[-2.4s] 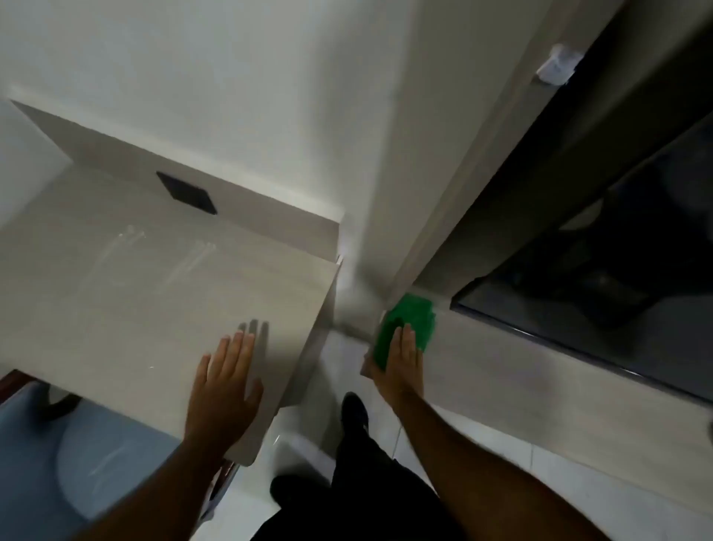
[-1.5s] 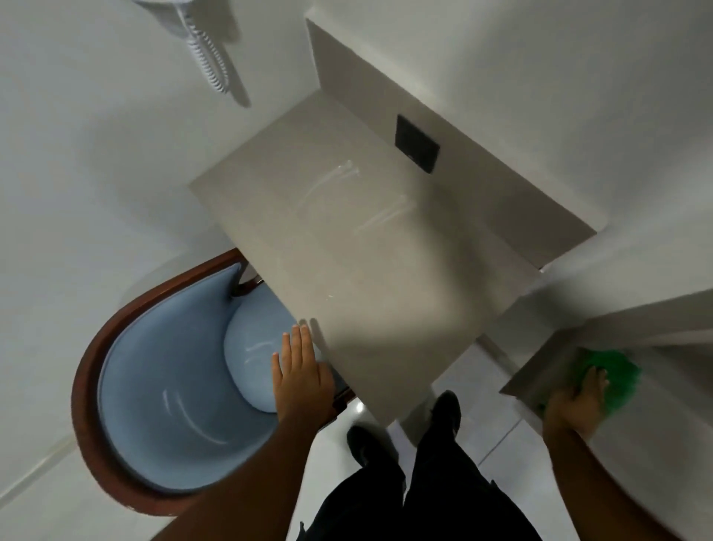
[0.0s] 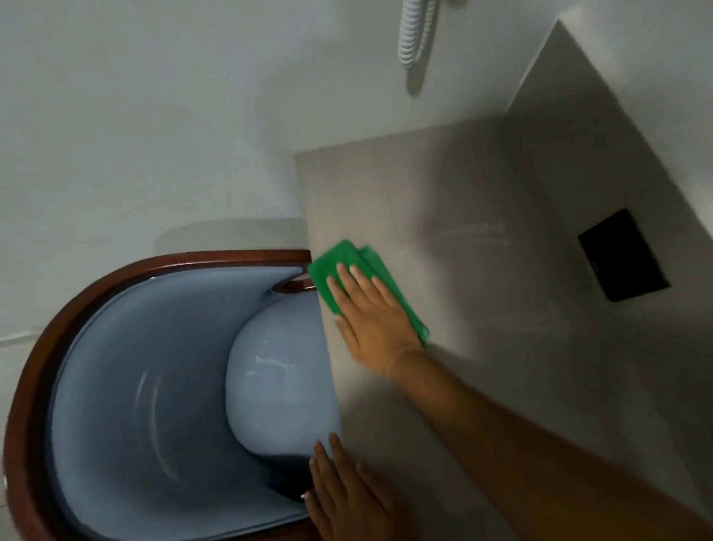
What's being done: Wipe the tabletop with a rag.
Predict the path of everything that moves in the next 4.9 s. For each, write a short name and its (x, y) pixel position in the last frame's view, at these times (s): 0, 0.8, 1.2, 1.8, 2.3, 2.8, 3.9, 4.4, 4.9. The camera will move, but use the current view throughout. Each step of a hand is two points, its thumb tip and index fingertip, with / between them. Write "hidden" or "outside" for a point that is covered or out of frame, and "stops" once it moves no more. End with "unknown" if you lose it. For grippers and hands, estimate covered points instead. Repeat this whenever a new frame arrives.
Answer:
green rag: (365, 292) (388, 216) (523, 190) (519, 278) (495, 140) (329, 180) (525, 387) (599, 358) (432, 495)
left hand: (360, 456)/(344, 435) (369, 328)/(348, 290) (375, 325)/(353, 289) (377, 327)/(351, 290) (377, 325)/(356, 288) (402, 320)/(356, 283) (379, 317)/(353, 288) (380, 317)/(354, 288) (382, 321)/(358, 291)
right hand: (339, 313)/(338, 276) (363, 222)/(361, 193) (506, 194)/(519, 168) (492, 281)/(510, 250) (470, 136)/(489, 114) (304, 192)/(306, 161) (492, 391)/(510, 352) (570, 354)/(590, 322) (391, 519)/(400, 461)

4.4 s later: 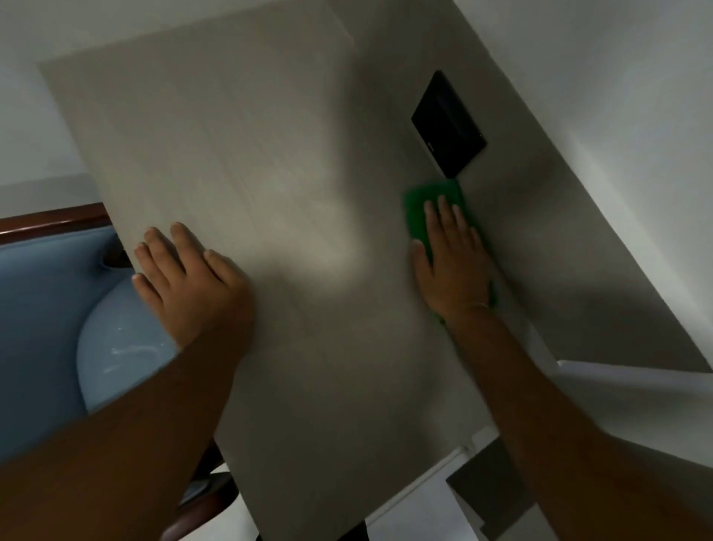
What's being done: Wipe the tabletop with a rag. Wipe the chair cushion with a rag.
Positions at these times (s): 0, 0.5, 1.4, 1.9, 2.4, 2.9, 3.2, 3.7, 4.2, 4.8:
green rag: (446, 240) (310, 424) (390, 370) outside (84, 527) outside (37, 463) outside (132, 497) (155, 375)
left hand: (205, 255)/(164, 228) (209, 259)/(173, 232) outside/(9, 509) outside outside outside outside outside outside outside
right hand: (421, 243)/(434, 208) (270, 463)/(267, 404) (383, 391)/(384, 350) outside (24, 512)/(65, 473) outside (12, 446)/(56, 416) outside (66, 511)/(114, 464) (144, 355)/(155, 333)

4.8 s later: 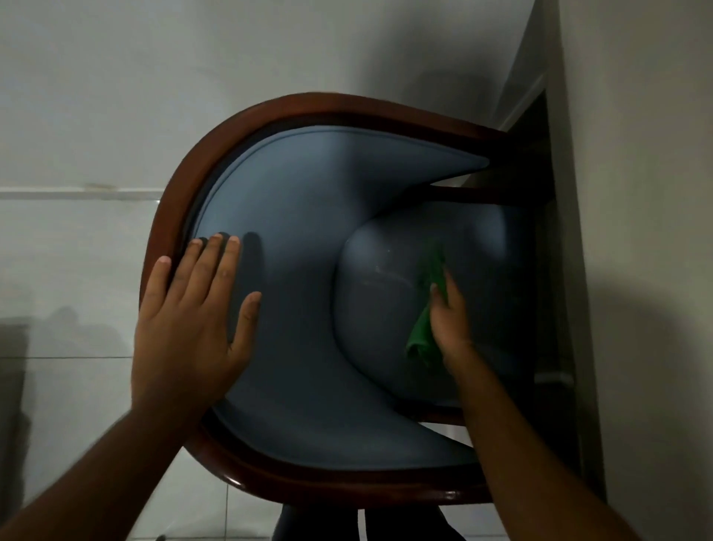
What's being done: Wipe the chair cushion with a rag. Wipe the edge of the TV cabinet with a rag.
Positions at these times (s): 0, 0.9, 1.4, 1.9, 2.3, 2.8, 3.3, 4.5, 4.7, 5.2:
green rag: (427, 312) (368, 333) (410, 243) (388, 346) (487, 245) (385, 339) (472, 324) outside outside outside
left hand: (254, 293)/(229, 238) (301, 357)/(282, 294) (299, 359)/(286, 302) (305, 359)/(290, 307) (308, 362)/(294, 308) (309, 349)/(292, 305) (305, 351)/(288, 309) outside outside outside
right hand: (432, 290)/(438, 273) (362, 356)/(343, 333) (397, 235)/(410, 209) (382, 362)/(366, 337) (459, 242)/(491, 228) (374, 373)/(364, 335) (461, 333)/(471, 305) unknown

